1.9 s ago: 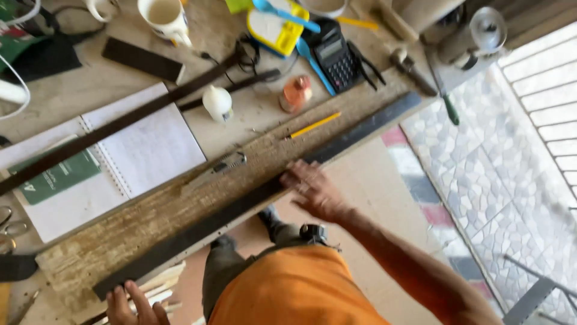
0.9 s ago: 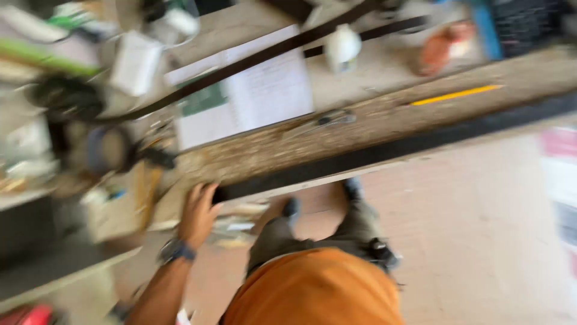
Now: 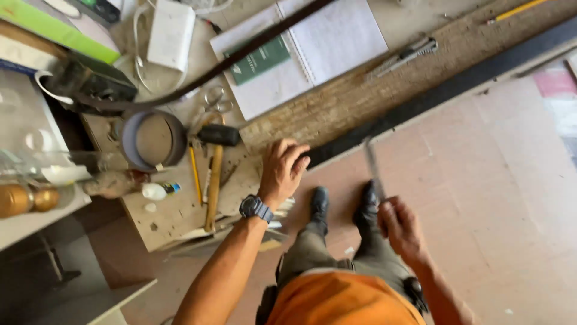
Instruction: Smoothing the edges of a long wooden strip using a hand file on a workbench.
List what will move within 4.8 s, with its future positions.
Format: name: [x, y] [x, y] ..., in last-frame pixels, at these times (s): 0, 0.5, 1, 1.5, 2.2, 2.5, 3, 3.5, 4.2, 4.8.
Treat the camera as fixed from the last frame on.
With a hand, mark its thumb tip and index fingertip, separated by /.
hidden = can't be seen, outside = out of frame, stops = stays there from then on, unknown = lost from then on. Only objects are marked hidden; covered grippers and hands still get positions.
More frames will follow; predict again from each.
long dark wooden strip: [464, 80] [422, 94] [396, 104] [402, 101] [397, 107] [405, 105] [386, 117] [404, 110] [412, 106] [401, 110]
hand file with green handle: [379, 185] [310, 150] [311, 140] [292, 176] [298, 171] [300, 174] [334, 132] [304, 178] [329, 175] [339, 152]
left hand: [311, 161]/[308, 148] [303, 152]/[301, 152] [301, 153]/[294, 153] stops
right hand: [384, 205]/[378, 215] [324, 169]/[321, 184] [329, 163]/[323, 182] [315, 187]/[313, 203] [321, 183]/[319, 199] [327, 180]/[323, 200] [345, 155]/[339, 177] [323, 184]/[321, 204] [337, 180]/[334, 202] [342, 169]/[337, 189]

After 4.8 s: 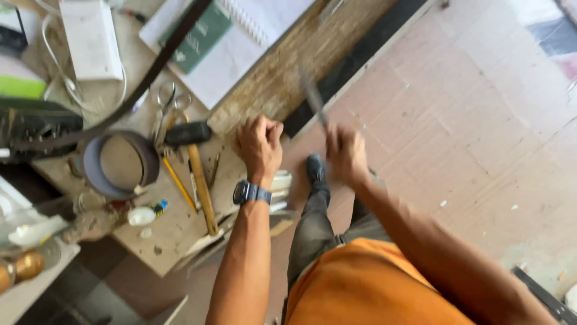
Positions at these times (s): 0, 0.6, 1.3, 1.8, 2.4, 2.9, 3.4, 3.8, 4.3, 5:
long dark wooden strip: [370, 45] [403, 18] outside [407, 20] outside outside [426, 1] outside outside outside
hand file with green handle: [319, 110] [392, 30] [398, 44] [387, 51] outside outside outside outside outside outside
left hand: [281, 126]/[273, 134] [283, 131]/[277, 137] [351, 100]/[335, 76] [325, 120]/[310, 100] [406, 30]/[392, 8] [416, 26]/[397, 6] [410, 35]/[391, 14] [433, 16]/outside outside outside
right hand: [328, 129]/[329, 152] [395, 52]/[388, 80] [420, 55]/[417, 73] [416, 57]/[409, 74] outside/[467, 8] outside/[495, 9] outside outside outside outside

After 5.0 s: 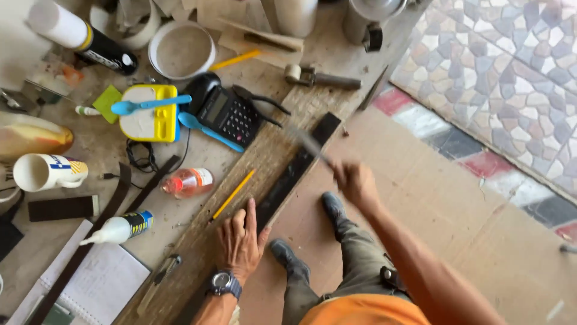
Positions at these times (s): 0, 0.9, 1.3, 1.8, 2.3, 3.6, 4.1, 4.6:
long dark wooden strip: [251, 230] [250, 233] [221, 272] [191, 305] [189, 315] [273, 208] [261, 211] [270, 206]
hand file with green handle: [323, 158] [354, 123] [283, 219] [223, 301] [260, 237] [370, 115] [344, 114] [349, 111]
left hand: [270, 232]/[250, 203] [269, 233]/[249, 204] [246, 237]/[234, 215] [163, 320]/[160, 295] [170, 323]/[162, 302] [325, 152]/[316, 131] [323, 148]/[315, 127] [320, 149]/[313, 129]
right hand: [334, 162]/[342, 184] [364, 127]/[371, 154] [296, 230]/[304, 245] [241, 296]/[258, 309] [268, 250]/[281, 260] [390, 137]/[375, 120] [362, 132]/[349, 118] [366, 134]/[355, 122]

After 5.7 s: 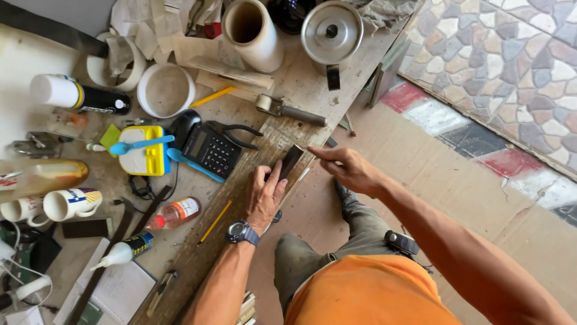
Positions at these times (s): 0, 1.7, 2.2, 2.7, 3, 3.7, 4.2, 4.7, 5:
long dark wooden strip: [230, 253] hidden hidden outside outside outside outside outside outside
hand file with green handle: [308, 150] hidden hidden [257, 236] [267, 235] [346, 231] [327, 182] [279, 148] [281, 155]

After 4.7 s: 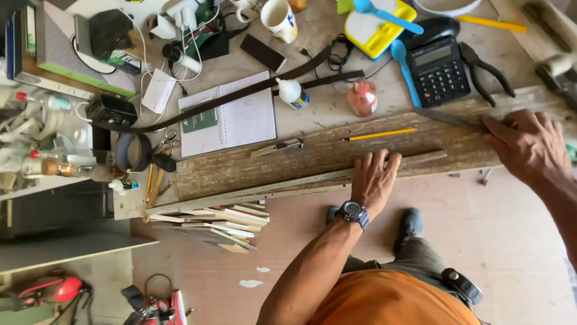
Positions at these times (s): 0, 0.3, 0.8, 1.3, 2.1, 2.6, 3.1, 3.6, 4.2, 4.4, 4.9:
long dark wooden strip: [293, 182] [242, 170] [242, 170] [307, 186] [375, 152] [389, 144] [390, 139] [392, 146] [386, 150] [368, 152] [341, 168]
hand file with green handle: [473, 125] [489, 130] [491, 130] [491, 130] [491, 130] [491, 130] [491, 130] [491, 130] [491, 130] [491, 130] [482, 126]
metal utility knife: [279, 147] [280, 148] [364, 193] [472, 234] [465, 179] [454, 167] [458, 187] [450, 171] [462, 182] [499, 167] [516, 109]
left hand: [380, 173]/[394, 158] [302, 153]/[301, 136] [351, 185]/[360, 177] [428, 161]/[422, 143] [439, 154]/[419, 150] [442, 151]/[423, 148] [442, 150]/[424, 148] [444, 150]/[424, 149] [439, 153]/[422, 150] [439, 153]/[420, 146] [426, 175]/[428, 155]
right hand: [486, 142]/[486, 119] [492, 158]/[507, 137] [382, 215]/[378, 193] [472, 252]/[465, 226] [475, 182]/[481, 156] [468, 178]/[466, 148] [466, 191]/[464, 159] [468, 182]/[465, 150] [480, 190]/[484, 165] [509, 172]/[518, 156] [499, 138]/[515, 116]

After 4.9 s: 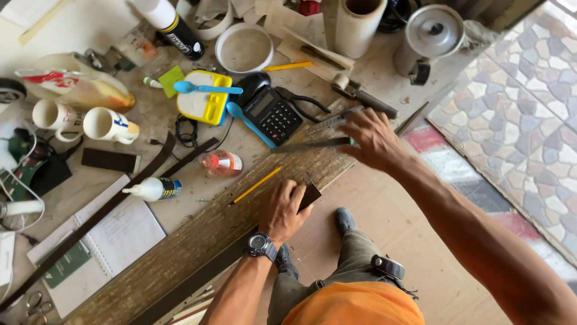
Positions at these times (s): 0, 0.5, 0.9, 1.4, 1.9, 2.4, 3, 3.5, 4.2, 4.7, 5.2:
long dark wooden strip: [216, 265] [213, 269] [199, 279] [197, 280] [193, 278] [197, 277] [221, 262] [220, 258] [216, 263] [202, 273] [180, 278]
hand file with green handle: [329, 143] [369, 171] [320, 218] [321, 216] [328, 172] [360, 200] [332, 186] [335, 179] [323, 172] [338, 211] [303, 205]
left hand: [311, 204]/[303, 187] [309, 207]/[302, 183] [274, 235]/[264, 216] [275, 233]/[263, 215] [274, 228]/[262, 213] [278, 230]/[274, 207] [311, 203]/[311, 181] [308, 204]/[310, 180] [303, 206]/[307, 182] [279, 215]/[274, 194] [247, 216]/[248, 216]
right hand: [340, 151]/[340, 131] [372, 194]/[375, 182] [321, 234]/[321, 249] [318, 219]/[321, 243] [326, 186]/[327, 213] [353, 205]/[349, 207] [349, 213]/[341, 187] [348, 206]/[339, 183] [331, 196]/[327, 176] [343, 225]/[342, 242] [295, 220]/[297, 242]

